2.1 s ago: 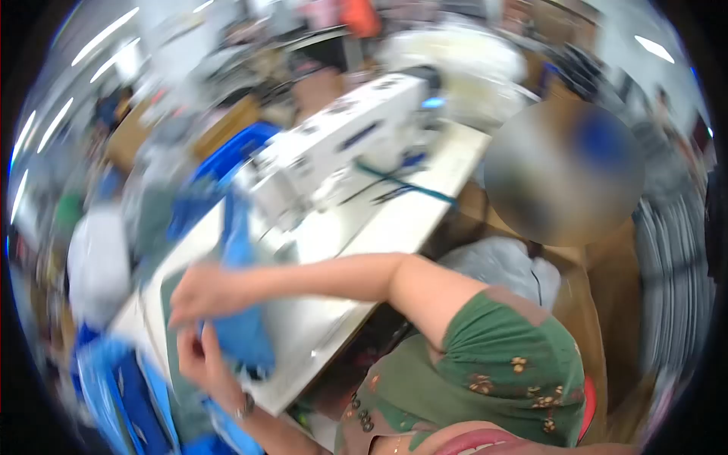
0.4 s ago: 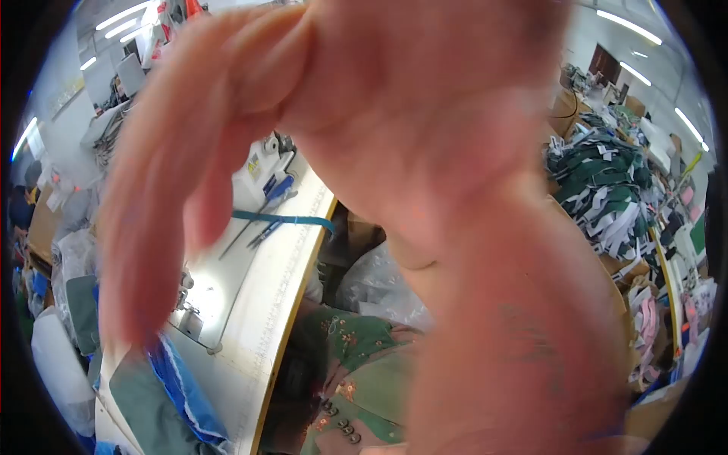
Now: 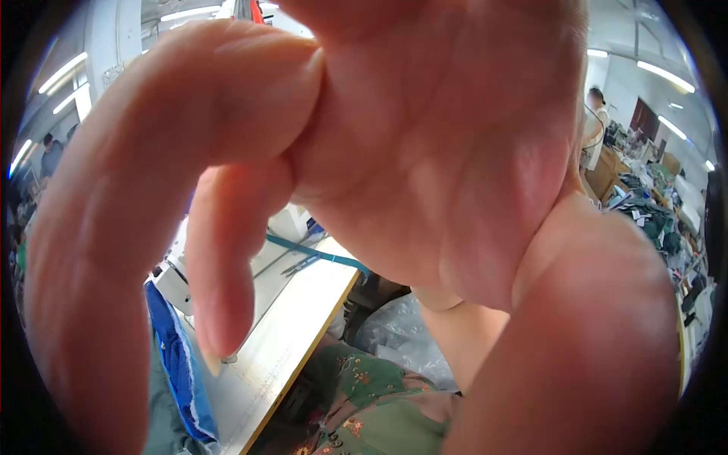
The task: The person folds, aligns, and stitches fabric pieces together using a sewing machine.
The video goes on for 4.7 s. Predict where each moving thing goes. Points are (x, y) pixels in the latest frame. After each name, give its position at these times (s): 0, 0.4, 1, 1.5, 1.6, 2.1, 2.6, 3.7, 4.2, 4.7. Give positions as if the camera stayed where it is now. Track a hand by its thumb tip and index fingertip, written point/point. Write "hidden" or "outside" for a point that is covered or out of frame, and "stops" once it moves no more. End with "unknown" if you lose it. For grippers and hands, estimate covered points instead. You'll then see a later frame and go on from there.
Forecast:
green backpack panel with blue mesh pockets: (176, 370) (176, 370) (176, 370) (166, 402) (157, 394) (154, 407) (155, 396) (191, 411) (190, 419) (179, 427)
right hand: (232, 275)/outside (332, 376)/outside (334, 373)/(305, 374) (260, 361)/(236, 354) (251, 362)/(231, 355) (226, 361)/(218, 360) (241, 367)/(235, 367) (269, 372)/(263, 371) (235, 382)/(219, 378) (195, 447)/(190, 447)

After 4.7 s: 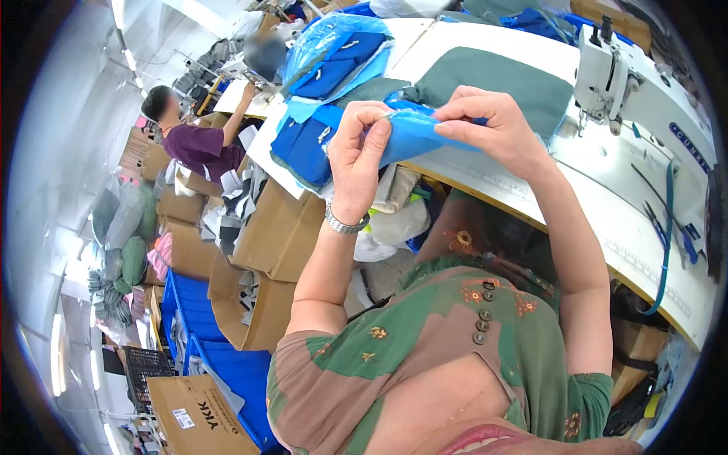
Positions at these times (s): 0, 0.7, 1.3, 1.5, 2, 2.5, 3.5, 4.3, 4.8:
green backpack panel with blue mesh pockets: (455, 108) (452, 115) (466, 126) (466, 126) (472, 136) (495, 8) stops
green backpack panel with blue mesh pockets: (339, 66) (339, 66) (339, 66) (339, 66) (339, 66) (339, 66) (335, 65) (466, 121) (461, 113)
green backpack panel with blue mesh pockets: (313, 136) (313, 136) (313, 136) (313, 136) (313, 136) (313, 136) (313, 136) (306, 132) (288, 83)
left hand: (388, 122)/(389, 121) (371, 95)/(368, 100) (470, 248)/(476, 242) (454, 177)/(458, 169) (463, 126)/(476, 112) (548, 105)/(553, 86) (335, 92)/(329, 83) (357, 157)/(353, 124) (292, 114)/(296, 95)
right hand: (443, 128)/(438, 123) (492, 153)/(492, 147) (580, 165)/(572, 159) (574, 189)/(570, 179) (570, 199)/(568, 184) (569, 200)/(568, 185) (571, 204)/(567, 191) (477, 147)/(470, 127) (476, 145)/(469, 130)

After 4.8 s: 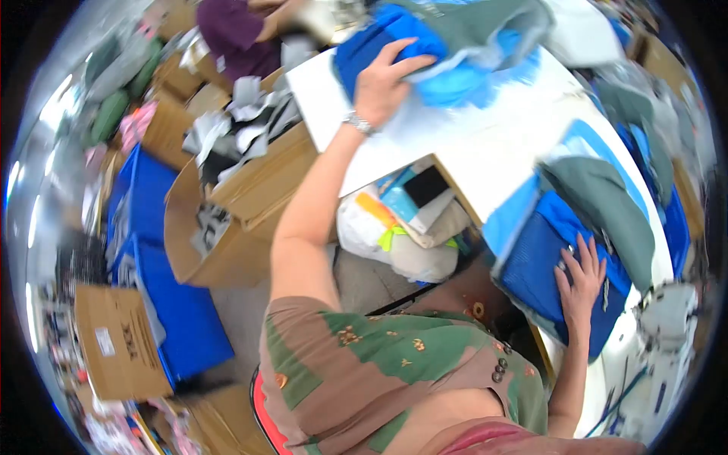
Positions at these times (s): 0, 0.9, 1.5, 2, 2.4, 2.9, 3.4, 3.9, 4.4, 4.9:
green backpack panel with blue mesh pockets: (574, 239) (569, 257) (620, 297) (587, 227) (587, 208) (595, 296) (580, 332) (575, 302) (580, 295) (581, 308)
green backpack panel with blue mesh pockets: (438, 45) (457, 74) stops
left hand: (401, 81)/(428, 65) (593, 197)/(591, 177) (562, 309)/(585, 301) (594, 176)/(601, 161) (613, 114)/(614, 108) (630, 226)/(634, 202) (529, 367)/(549, 351) (593, 300)/(605, 287) (604, 304)/(617, 305) (626, 289)/(630, 283)
right hand: (559, 273)/(565, 255) (520, 362)/(553, 333) (585, 345)/(596, 335) (616, 280)/(610, 264) (612, 261)/(607, 256) (534, 336)/(528, 336) (534, 351)/(533, 336) (556, 362)/(544, 351) (523, 365)/(519, 363) (599, 356)/(603, 348)

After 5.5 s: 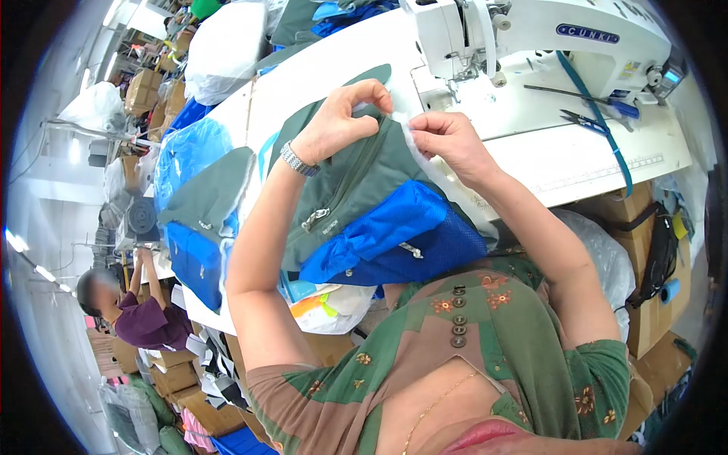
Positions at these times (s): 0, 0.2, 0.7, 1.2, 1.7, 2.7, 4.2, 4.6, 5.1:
green backpack panel with blue mesh pockets: (375, 199) (373, 202) (372, 201) (369, 205) (367, 209) (361, 217) (358, 218) (390, 197) (383, 172)
left hand: (373, 126)/(385, 112) (388, 132)/(386, 119) (386, 140)/(385, 123) (385, 155)/(384, 145) (388, 162)/(389, 140) (384, 175)/(392, 144) (380, 147)/(372, 139) (438, 126)/(433, 120) (435, 127)/(433, 119)
right hand: (407, 136)/(399, 139) (404, 135)/(397, 139) (402, 130)/(398, 130) (407, 142)/(402, 145) (409, 155)/(402, 162) (394, 185)/(402, 191) (412, 187)/(410, 162) (459, 157)/(450, 152) (469, 165)/(458, 156)

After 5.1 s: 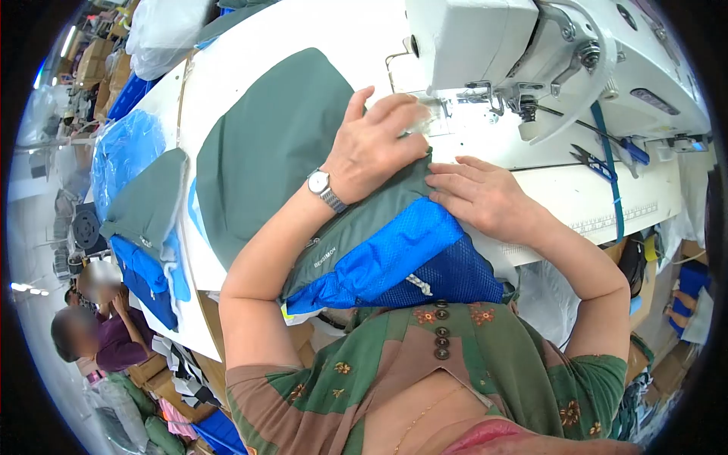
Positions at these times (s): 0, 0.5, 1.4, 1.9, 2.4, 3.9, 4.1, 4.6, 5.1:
green backpack panel with blue mesh pockets: (341, 210) (348, 211) (373, 196) (378, 191) (390, 187) (401, 198) (399, 201) (395, 202) (391, 195)
left hand: (415, 151)/(414, 142) (411, 177)/(419, 157) (442, 148)/(445, 125) (441, 143)/(439, 129) (439, 192)/(439, 169) (434, 198)/(450, 172) (435, 197)/(452, 170) (435, 198)/(455, 171) (442, 200)/(465, 173)
right hand: (453, 208)/(441, 196) (454, 204)/(446, 195) (477, 156)/(475, 155) (479, 153)/(475, 150) (492, 159)/(482, 144) (495, 185)/(481, 173) (496, 181)/(483, 168) (491, 193)/(482, 182) (498, 192)/(496, 185)

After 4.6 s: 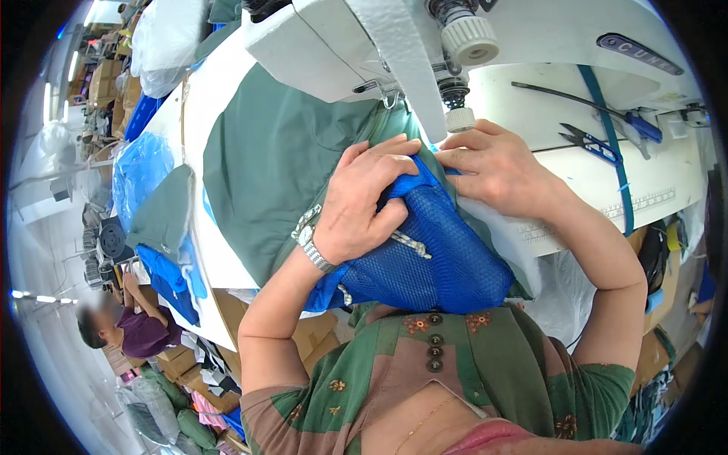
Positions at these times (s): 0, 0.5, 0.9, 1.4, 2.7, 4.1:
green backpack panel with blue mesh pockets: (353, 205) (351, 198) (351, 199) (350, 198) (335, 184) (317, 149)
left hand: (392, 198)/(410, 169) (405, 199)/(427, 169) (411, 204)/(435, 167) (409, 206)/(435, 169) (396, 176)/(417, 154) (386, 150)/(413, 133)
right hand: (461, 187)/(450, 176) (469, 186)/(465, 178) (470, 174)/(457, 166) (465, 176)/(454, 163) (457, 155)/(441, 142) (454, 144)/(431, 127)

